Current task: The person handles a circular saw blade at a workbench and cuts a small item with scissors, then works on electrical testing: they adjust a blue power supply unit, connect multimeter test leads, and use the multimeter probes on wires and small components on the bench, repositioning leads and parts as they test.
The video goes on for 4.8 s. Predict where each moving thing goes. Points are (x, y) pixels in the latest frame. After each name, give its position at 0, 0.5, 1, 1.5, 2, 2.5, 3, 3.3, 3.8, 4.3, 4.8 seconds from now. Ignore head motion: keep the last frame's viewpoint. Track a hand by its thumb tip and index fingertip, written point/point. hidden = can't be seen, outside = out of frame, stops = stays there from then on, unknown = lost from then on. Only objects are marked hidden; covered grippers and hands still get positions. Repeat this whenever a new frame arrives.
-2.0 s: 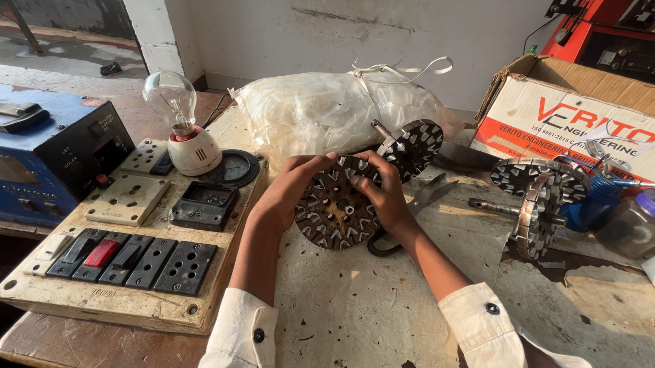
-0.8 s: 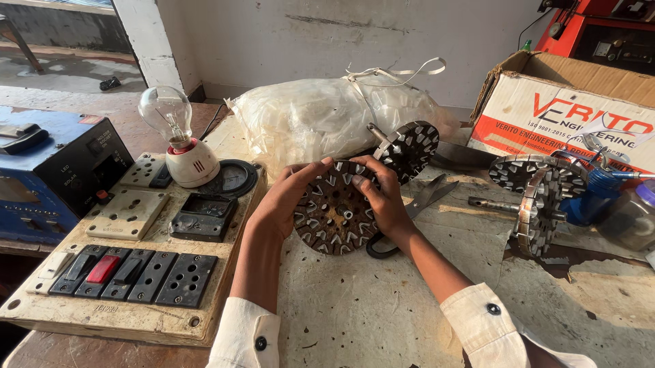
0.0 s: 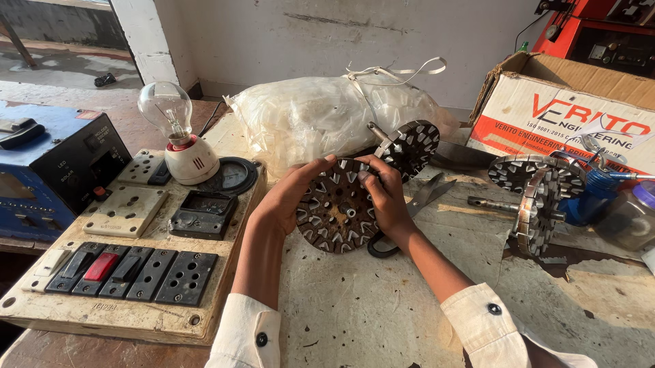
round slotted metal stator disc: (337, 206) (335, 208) (334, 207) (344, 193) (348, 193) (307, 170) stops
large black-handled scissors: (413, 209) (413, 209) (413, 209) (413, 209) (413, 209) (413, 209) (413, 209) (407, 209) (418, 203) (435, 211) (418, 205)
small white insulation paper piece: hidden hidden (356, 168) (362, 150) (353, 162) (399, 135) (369, 180) (351, 172) (352, 172) (360, 176) (368, 189)
left hand: (328, 156)/(341, 170) (324, 156)/(339, 165) (319, 158)/(331, 167) (319, 154)/(327, 157) (342, 166)/(340, 164) (288, 153)/(276, 140) (372, 180)/(364, 175) (349, 173)/(344, 171) (349, 173)/(347, 171) (359, 178)/(356, 175) (367, 190)/(366, 187)
right hand: (362, 172)/(350, 169) (360, 171)/(351, 167) (351, 170)/(350, 167) (353, 152)/(362, 140) (345, 165)/(356, 160) (410, 130)/(404, 140) (373, 174)/(378, 174) (367, 184)/(383, 200) (406, 228)/(413, 225) (404, 221)/(443, 224) (435, 206)/(441, 207)

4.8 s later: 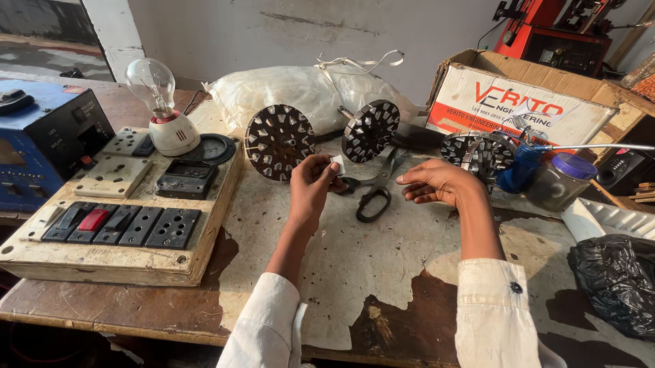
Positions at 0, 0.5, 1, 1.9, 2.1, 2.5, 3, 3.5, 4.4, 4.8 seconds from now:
large black-handled scissors: (382, 180) (370, 178) (384, 188) (293, 168) (289, 164) (292, 177) (292, 174) (347, 78) (334, 163) (336, 158)
small white insulation paper piece: (337, 165) (327, 172) (349, 191) (297, 156) (287, 148) (283, 153) (290, 145) (301, 147) (286, 121) (295, 119)
left hand: (335, 165)/(335, 163) (327, 171)/(318, 170) (350, 188)/(344, 187) (296, 155)/(317, 144) (281, 146)/(299, 145) (276, 154)/(288, 151) (284, 146)/(289, 140) (297, 147)/(295, 144) (285, 126)/(291, 120) (290, 122)/(300, 112)
right hand: (395, 179)/(402, 182) (344, 180)/(380, 181) (378, 206)/(395, 200) (304, 182)/(304, 177) (315, 179)/(327, 139) (337, 213)/(315, 161) (344, 194)/(325, 164) (351, 118)/(318, 127) (393, 163)/(345, 213) (396, 163)/(351, 207)

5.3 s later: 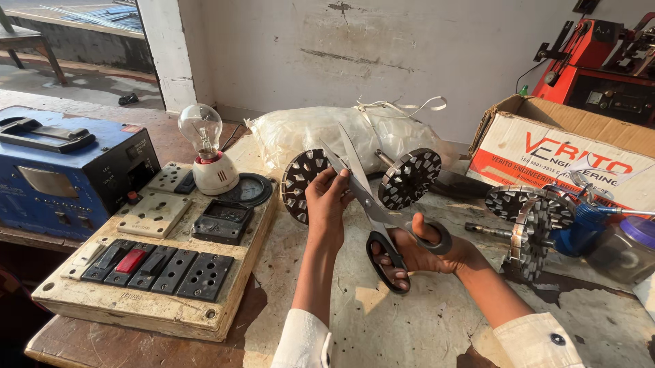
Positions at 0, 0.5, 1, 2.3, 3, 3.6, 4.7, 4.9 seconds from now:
right hand: (425, 216)/(377, 255) (411, 221)/(376, 256) (403, 223)/(390, 248) (408, 235)/(402, 254) (411, 225)/(396, 252) (408, 227)/(394, 250) (405, 229)/(394, 252) (410, 227)/(386, 248)

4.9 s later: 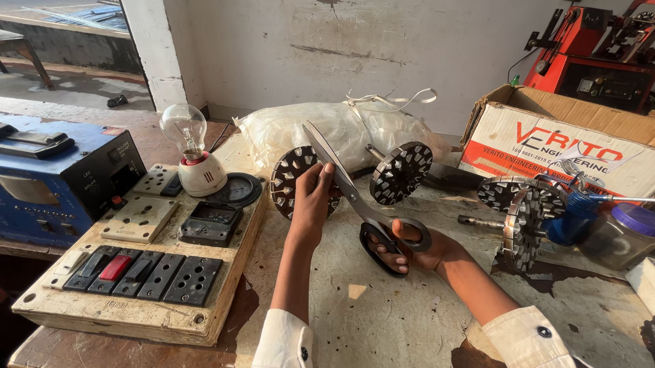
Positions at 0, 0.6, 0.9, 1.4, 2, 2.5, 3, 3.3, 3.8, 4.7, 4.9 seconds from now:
round slotted metal stator disc: (303, 183) (303, 183) (303, 183) (303, 183) (306, 184) (313, 185) (344, 204) (346, 203) stops
large black-handled scissors: (354, 200) (386, 215) (432, 239) stops
small white insulation paper piece: (326, 166) (335, 167) (364, 178) (369, 183) (366, 173) (354, 179) (346, 172) (364, 171) (355, 178) stops
left hand: (330, 166)/(343, 175) (334, 166)/(334, 164) (365, 178)/(366, 174) (364, 188)/(372, 174) (291, 178)/(284, 155) (291, 169)/(293, 167) (327, 179)/(332, 174) (330, 178)/(335, 175) (326, 175)/(336, 177) (328, 176)/(338, 177) (329, 179)/(327, 166)
right hand: (402, 222)/(379, 244) (412, 255)/(420, 234) (373, 187)/(367, 178) (371, 192)/(367, 174) (364, 188)/(368, 162) (352, 194)/(352, 165) (347, 186)/(348, 162) (369, 173)/(371, 164) (356, 175)/(357, 176) (357, 182)/(364, 169) (367, 192)/(370, 154)

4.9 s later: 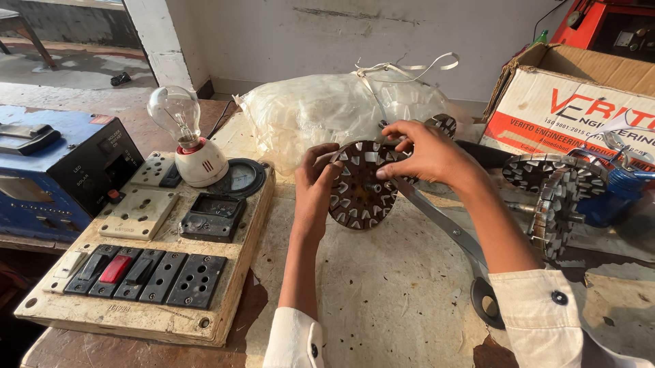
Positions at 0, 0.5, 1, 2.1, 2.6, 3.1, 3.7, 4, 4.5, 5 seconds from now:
round slotted metal stator disc: (361, 185) (347, 192) (347, 191) (351, 190) (352, 191) (349, 190) (354, 187) (356, 192) stops
left hand: (339, 163)/(336, 147) (351, 166)/(335, 159) (348, 167)/(334, 156) (349, 166)/(332, 154) (341, 158)/(333, 151) (322, 153)/(334, 155) (321, 170)/(336, 164) (334, 175)/(338, 163) stops
right hand: (380, 175)/(383, 132) (357, 178)/(340, 144) (350, 183)/(337, 144) (350, 162)/(341, 148) (356, 182)/(342, 142) (358, 181)/(342, 140) (358, 175)/(356, 142) (353, 174)/(358, 156) (347, 173)/(352, 161) (347, 174)/(353, 160)

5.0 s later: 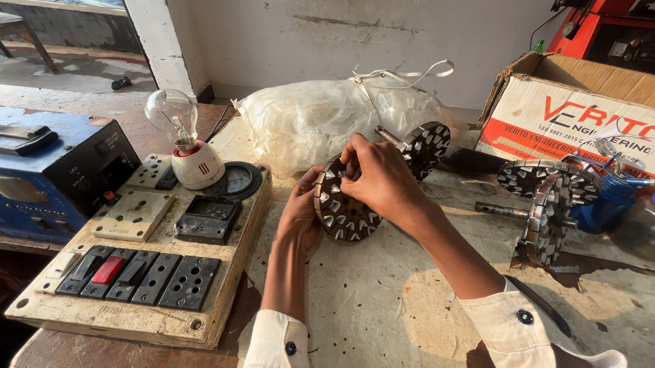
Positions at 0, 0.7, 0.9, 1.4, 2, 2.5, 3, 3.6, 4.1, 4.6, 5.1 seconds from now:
round slotted metal stator disc: (348, 198) (351, 197) (352, 197) (352, 196) (356, 193) (356, 194) (359, 191) (359, 190) (359, 190) (359, 191) (354, 193)
left hand: (334, 178)/(334, 168) (336, 178)/(345, 166) (335, 174)/(339, 163) (326, 170)/(339, 162) (324, 162)/(347, 163) (347, 185)/(347, 164) (336, 171)/(330, 155) (337, 170)/(342, 160) (339, 170)/(347, 165) (331, 167)/(348, 163) (358, 176)/(341, 166)
right hand: (343, 178)/(349, 164) (345, 177)/(348, 164) (345, 178)/(350, 162) (345, 178)/(351, 161) (353, 177)/(361, 161) (354, 173)/(358, 162) (358, 163)/(360, 161) (364, 168)/(368, 160) (360, 167)/(368, 159) (363, 176)/(365, 159) (375, 185)/(347, 145)

